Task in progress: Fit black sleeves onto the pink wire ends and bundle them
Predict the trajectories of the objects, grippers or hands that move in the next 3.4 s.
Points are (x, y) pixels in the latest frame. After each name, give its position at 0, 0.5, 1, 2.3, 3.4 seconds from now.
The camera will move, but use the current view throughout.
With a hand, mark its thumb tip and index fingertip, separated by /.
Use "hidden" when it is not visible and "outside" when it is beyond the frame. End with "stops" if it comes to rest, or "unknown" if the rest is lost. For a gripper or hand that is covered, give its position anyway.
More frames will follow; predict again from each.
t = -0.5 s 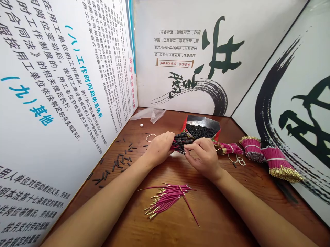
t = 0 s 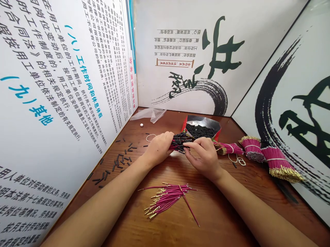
bundle of pink wires with black sleeves: (177, 142) (174, 140) (164, 129) (164, 131) (166, 132)
left hand: (173, 145)/(173, 142) (172, 144)/(171, 141) (164, 137)/(164, 129) (165, 138)/(162, 131) (165, 141)/(164, 132)
right hand: (187, 147)/(185, 145) (200, 143)/(197, 140) (197, 142)/(195, 142) (187, 150)/(179, 147) (187, 150)/(180, 147)

